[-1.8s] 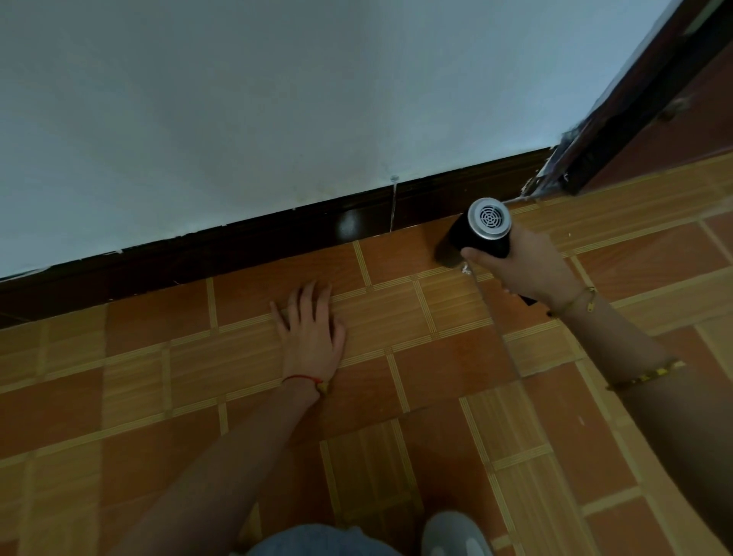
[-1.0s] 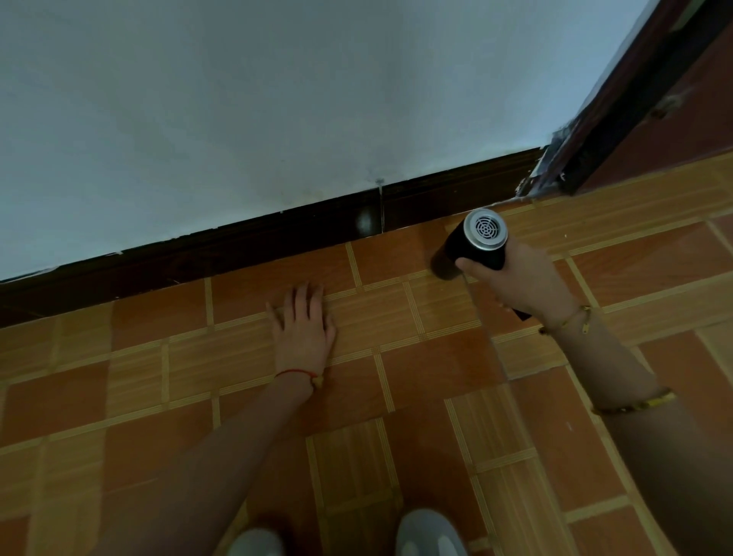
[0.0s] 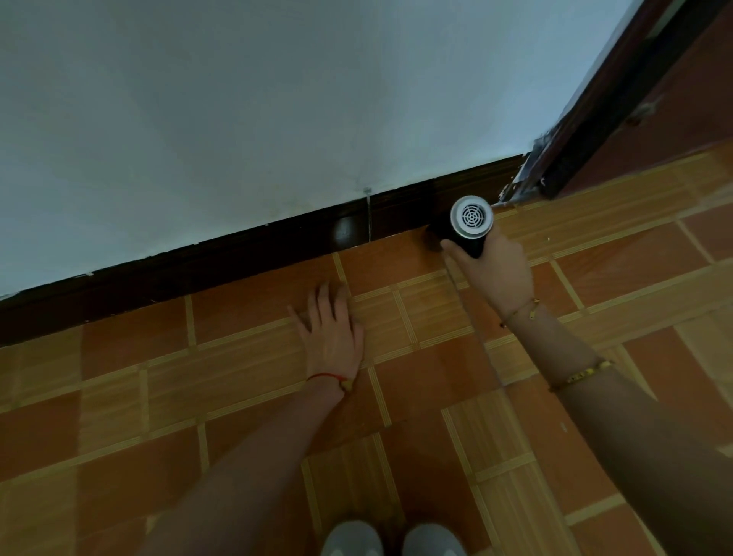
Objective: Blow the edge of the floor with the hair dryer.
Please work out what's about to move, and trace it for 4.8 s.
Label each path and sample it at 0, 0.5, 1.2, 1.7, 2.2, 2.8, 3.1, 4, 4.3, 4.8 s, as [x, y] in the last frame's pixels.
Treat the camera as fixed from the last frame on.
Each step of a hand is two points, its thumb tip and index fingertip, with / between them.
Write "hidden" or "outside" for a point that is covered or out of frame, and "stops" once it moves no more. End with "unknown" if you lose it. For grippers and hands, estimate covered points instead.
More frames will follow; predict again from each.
black handheld hair dryer: [465, 226] [475, 220] [482, 220] [534, 206] [535, 209] [536, 267] [543, 299] [549, 273] [584, 244] [577, 221]
left hand: [354, 317]/[341, 289] [357, 316]/[345, 288] [373, 307]/[360, 279] [405, 297]/[394, 271] [404, 298]/[394, 272] [403, 322]/[395, 297] [410, 337]/[404, 308] [414, 313]/[409, 283] stops
right hand: [444, 241]/[473, 224] [454, 232]/[491, 209] [459, 233]/[493, 208] [508, 215]/[549, 200] [509, 221]/[550, 203] [514, 280]/[551, 248] [523, 314]/[558, 277] [527, 284]/[564, 257] [560, 252]/[608, 234] [551, 231]/[587, 216]

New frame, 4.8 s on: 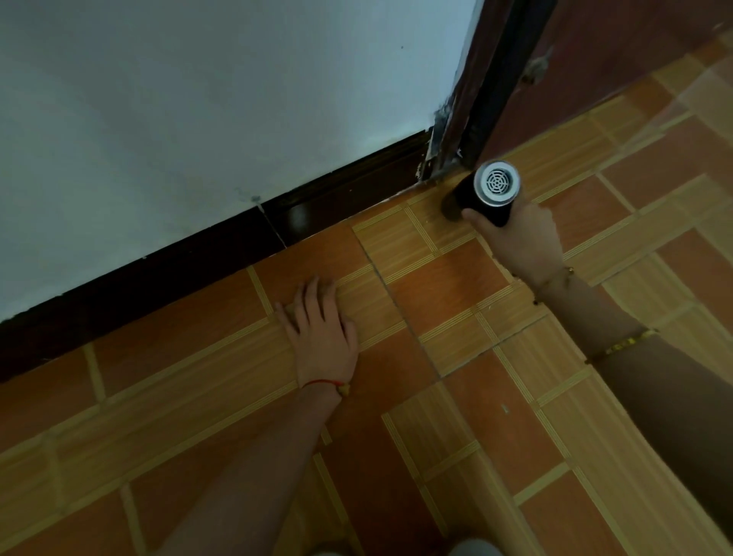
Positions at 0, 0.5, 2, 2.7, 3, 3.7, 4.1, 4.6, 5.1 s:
black handheld hair dryer: [489, 194] [450, 171] [433, 183] [460, 247] [515, 281] [540, 325] [515, 332] [426, 312] [354, 253]
left hand: [342, 317]/[331, 286] [341, 314]/[331, 285] [343, 314]/[331, 285] [344, 315]/[330, 287] [367, 334]/[360, 308] [394, 361]/[385, 329] [384, 370]/[374, 337] [328, 372]/[315, 341] [299, 378]/[284, 347]
right hand: [463, 210]/[501, 185] [426, 190]/[457, 167] [416, 202]/[445, 170] [445, 270]/[465, 227] [495, 304]/[520, 259] [526, 351]/[540, 299] [498, 358]/[516, 303] [411, 339]/[430, 289] [335, 277]/[359, 236]

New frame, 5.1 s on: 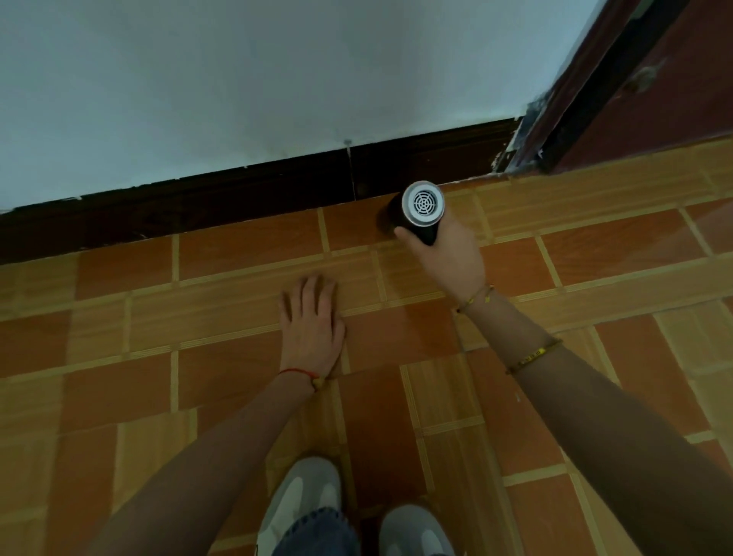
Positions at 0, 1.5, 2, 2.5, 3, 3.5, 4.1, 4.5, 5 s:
black handheld hair dryer: [418, 212] [330, 211] [270, 225] [244, 221] [144, 231] [90, 234] [252, 211] [338, 201] [398, 190]
left hand: [336, 312]/[330, 284] [264, 333]/[258, 304] [236, 339]/[230, 312] [189, 351]/[181, 326] [182, 355]/[168, 328] [182, 354]/[170, 327] [183, 355]/[173, 332] [235, 340]/[229, 312] [288, 322]/[280, 295]
right hand: [396, 226]/[427, 200] [308, 227]/[342, 196] [248, 241]/[283, 203] [217, 237]/[256, 199] [120, 252]/[153, 215] [66, 257]/[101, 216] [230, 234]/[258, 191] [317, 222]/[350, 190] [371, 207]/[411, 182]

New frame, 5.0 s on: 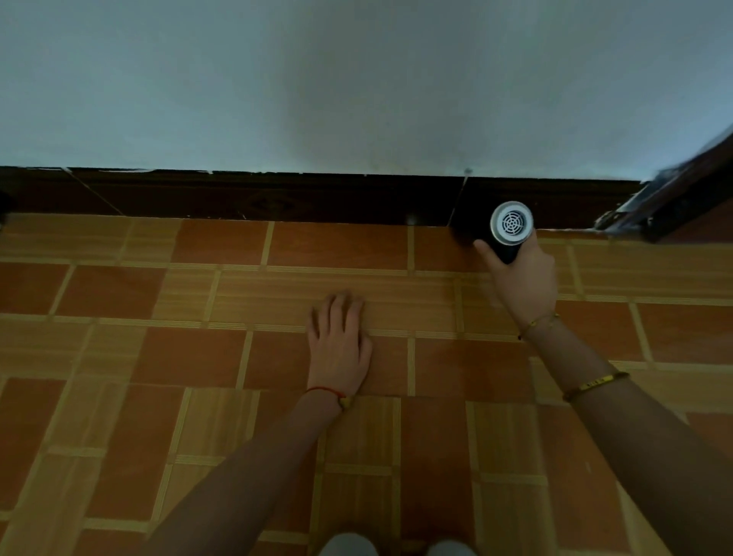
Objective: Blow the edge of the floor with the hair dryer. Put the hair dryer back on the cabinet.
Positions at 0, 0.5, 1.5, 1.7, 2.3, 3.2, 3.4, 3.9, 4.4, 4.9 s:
black handheld hair dryer: [505, 229] [489, 237] [483, 277] [470, 283] [469, 291] hidden hidden hidden hidden hidden
left hand: [363, 332]/[358, 303] [369, 332]/[364, 303] [362, 338]/[359, 312] [355, 344]/[354, 319] [346, 341]/[348, 321] [228, 185]/[272, 253] unknown
right hand: [477, 240]/[518, 224] [467, 250]/[500, 228] [461, 295]/[479, 289] [447, 300]/[467, 305] [471, 284]/[459, 310] unknown

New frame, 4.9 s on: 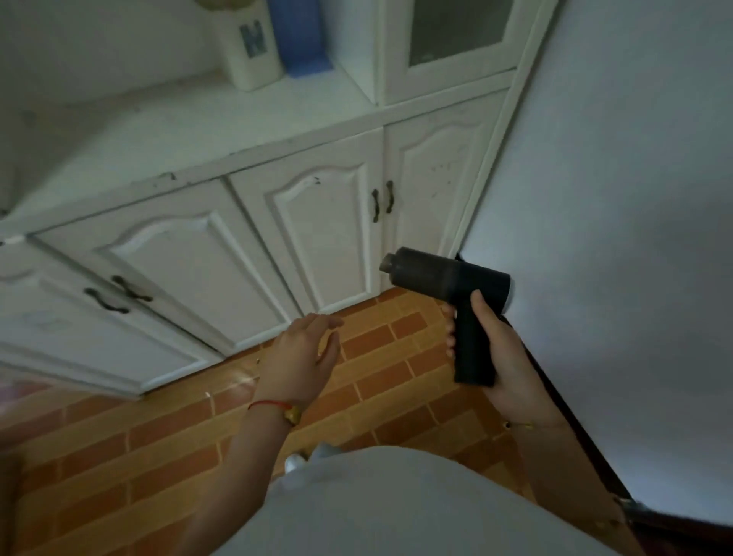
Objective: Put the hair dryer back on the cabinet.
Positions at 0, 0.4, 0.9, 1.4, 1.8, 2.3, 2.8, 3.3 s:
black handheld hair dryer: [459, 291] [236, 279] [131, 204] [87, 105] [51, 80] [41, 80] [45, 83] [45, 86]
left hand: [336, 332]/[342, 323] [124, 347]/[137, 336] [36, 268]/[48, 257] [33, 166]/[36, 157] [57, 174]/[53, 161] [56, 177]/[50, 160] [50, 172]/[52, 162] [47, 170]/[51, 161]
right hand: [470, 296]/[441, 309] [238, 278]/[230, 298] [129, 204]/[131, 226] [83, 99]/[90, 127] [46, 71]/[57, 92] [38, 70]/[54, 94] [46, 75]/[70, 94] [51, 80]/[83, 104]

